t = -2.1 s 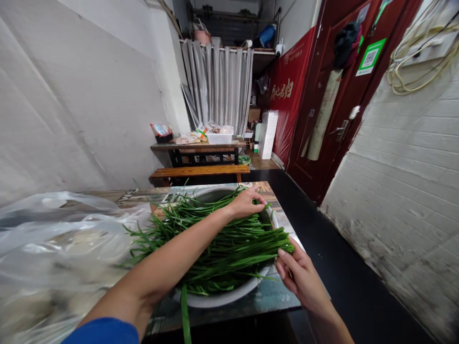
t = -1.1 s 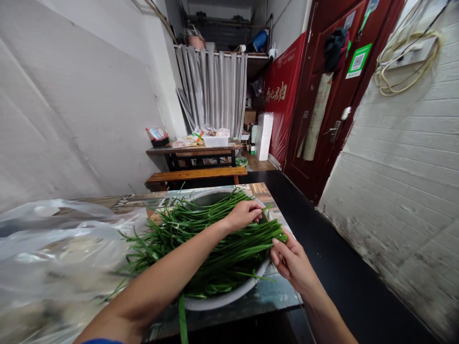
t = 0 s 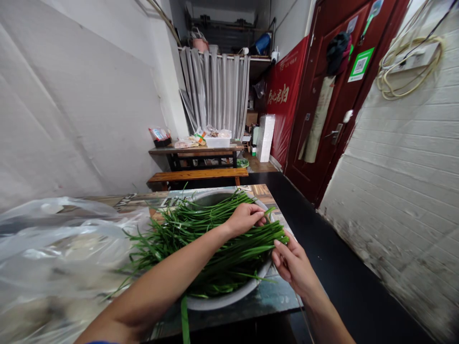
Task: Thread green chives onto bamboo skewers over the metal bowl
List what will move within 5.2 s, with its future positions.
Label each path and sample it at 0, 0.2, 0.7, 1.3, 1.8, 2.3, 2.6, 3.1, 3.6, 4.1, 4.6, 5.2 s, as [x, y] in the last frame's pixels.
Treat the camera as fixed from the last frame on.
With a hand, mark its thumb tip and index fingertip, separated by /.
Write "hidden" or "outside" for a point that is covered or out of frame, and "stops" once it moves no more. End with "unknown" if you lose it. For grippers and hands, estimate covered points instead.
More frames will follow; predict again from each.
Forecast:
bamboo skewer threaded with green chives: [254, 244] [253, 244] [254, 243] [253, 244] [254, 243] [251, 243] [234, 228] [228, 213] [224, 213] [225, 206] [222, 175] [264, 274]
left hand: [267, 214]/[269, 220] [268, 218]/[270, 221] [268, 218]/[270, 221] [267, 219]/[269, 220] [268, 221]/[270, 220] [266, 225]/[272, 219] [251, 200]/[255, 199] [232, 180]/[242, 179] [227, 177]/[236, 175] [216, 166]/[223, 168] [232, 180]/[241, 176] [221, 271]/[233, 263]
right hand: [277, 239]/[271, 231] [277, 239]/[271, 232] [276, 240]/[271, 228] [275, 240]/[271, 229] [275, 239]/[271, 230] [273, 234]/[271, 217] [277, 221]/[270, 218] [261, 180]/[250, 180] [250, 176]/[239, 177] [251, 179]/[244, 180] [254, 162]/[253, 168] [300, 286]/[302, 307]

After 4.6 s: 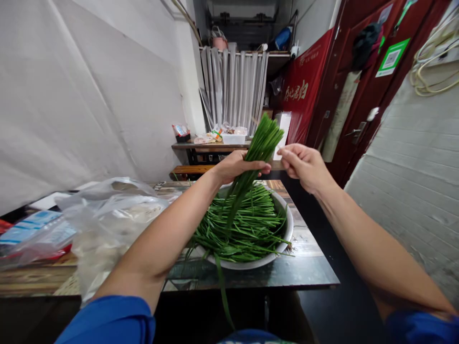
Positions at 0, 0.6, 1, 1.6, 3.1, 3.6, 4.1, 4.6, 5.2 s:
bamboo skewer threaded with green chives: [255, 161] [282, 246] [283, 238] [281, 228] [282, 231] [280, 233] [281, 233] [281, 232] [278, 229]
single green chive stalk: hidden hidden hidden [289, 197] [293, 212] hidden hidden hidden hidden
left hand: [264, 164]/[269, 163] [248, 240]/[256, 237] [273, 217]/[275, 214] [290, 200]/[291, 201] [291, 212]/[296, 210] [266, 208]/[268, 209] [266, 206]/[269, 207] [261, 194]/[260, 194] [270, 195]/[274, 194]
right hand: [284, 150]/[281, 156] [314, 258]/[315, 274] [310, 238]/[311, 255] [302, 222]/[304, 233] [302, 223]/[300, 230] [304, 231]/[301, 233] [304, 231]/[301, 236] [303, 231]/[300, 235] [300, 224]/[300, 228]

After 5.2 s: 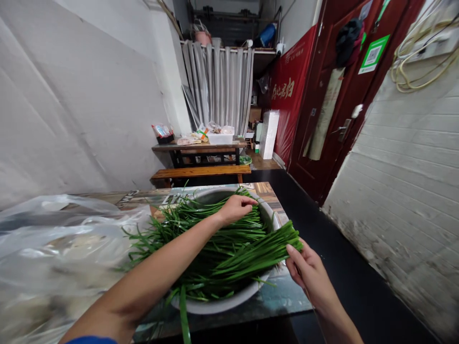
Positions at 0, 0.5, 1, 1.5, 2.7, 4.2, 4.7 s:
single green chive stalk: [256, 203] [271, 212] [273, 212] [273, 212] hidden hidden hidden
left hand: [252, 208]/[258, 205] [272, 216]/[273, 216] [275, 215]/[277, 217] [275, 217]/[277, 215] [244, 204]/[246, 205] [276, 236]/[282, 231] [243, 201]/[244, 202]
right hand: [287, 246]/[287, 251] [288, 244]/[286, 246] [288, 244]/[284, 245] [288, 245]/[284, 247] [288, 248]/[284, 244] stops

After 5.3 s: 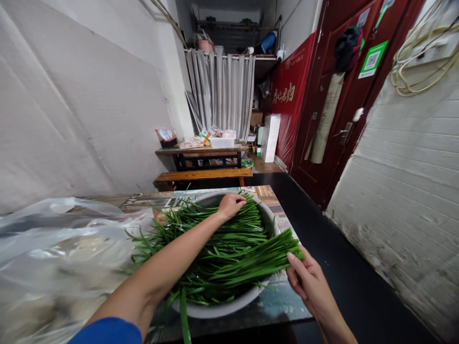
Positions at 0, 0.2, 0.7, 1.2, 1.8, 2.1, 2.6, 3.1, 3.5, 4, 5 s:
single green chive stalk: [245, 199] [259, 210] [271, 221] [273, 220] [273, 220] [273, 220] [276, 225] hidden hidden hidden hidden
single green chive stalk: hidden hidden hidden hidden hidden hidden hidden hidden hidden [240, 197] [275, 221]
left hand: [246, 202]/[248, 203] [258, 212]/[260, 213] [272, 226]/[272, 226] [275, 222]/[274, 221] [274, 222]/[273, 222] [273, 222]/[274, 222] [276, 229]/[279, 229] [262, 236]/[263, 235] [237, 263]/[241, 259] [241, 202]/[242, 201] [276, 227]/[277, 223]

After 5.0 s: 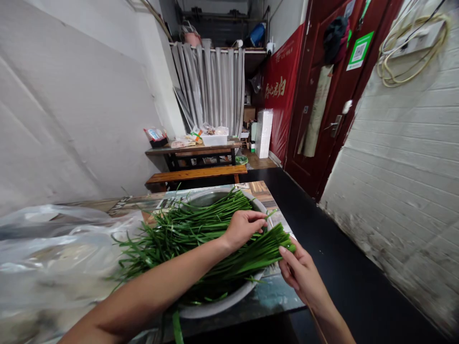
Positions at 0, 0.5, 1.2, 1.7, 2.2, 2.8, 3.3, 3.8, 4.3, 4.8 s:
bamboo skewer threaded with green chives: [257, 254] [257, 254] [256, 256] [256, 254] [254, 253] [257, 251] [256, 251] [255, 251] [219, 227] [212, 195]
single green chive stalk: hidden hidden hidden hidden [240, 196] [263, 216] [266, 218] [271, 225] hidden hidden
left hand: [267, 222]/[269, 218] [267, 223]/[268, 219] [236, 205]/[237, 203] [238, 206]/[240, 206] [239, 200]/[241, 200] [266, 217]/[264, 219] [267, 221]/[268, 223] [271, 229]/[273, 230] [223, 202]/[234, 198] [209, 229]/[219, 227]
right hand: [280, 247]/[276, 238] [280, 248]/[276, 242] [280, 252]/[278, 246] [279, 249]/[277, 247] [278, 248]/[276, 242] [280, 245]/[279, 248] [280, 245]/[280, 250] [279, 245]/[275, 241] [265, 209]/[260, 209] [256, 157]/[259, 168]

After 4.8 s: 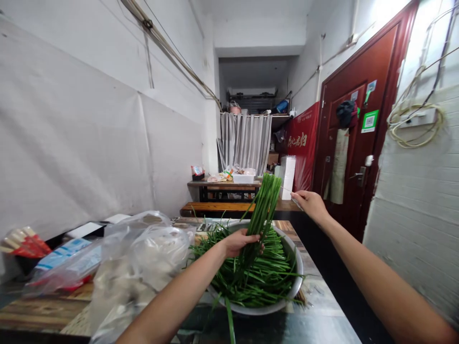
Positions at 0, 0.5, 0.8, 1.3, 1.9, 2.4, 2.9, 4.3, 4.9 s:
bamboo skewer threaded with green chives: [261, 215] [262, 217] [275, 271] [286, 270] [297, 268] [292, 260] [291, 257] [293, 265] [292, 264]
left hand: [260, 237]/[264, 239] [251, 242]/[253, 244] [239, 277]/[240, 275] [265, 238]/[264, 240] [275, 228]/[276, 230] [277, 228]/[277, 230] [291, 227]/[293, 228] [280, 233]/[283, 233] [279, 234]/[280, 235]
right hand: [293, 193]/[294, 201] [297, 208]/[294, 214] [312, 282]/[311, 285] unknown

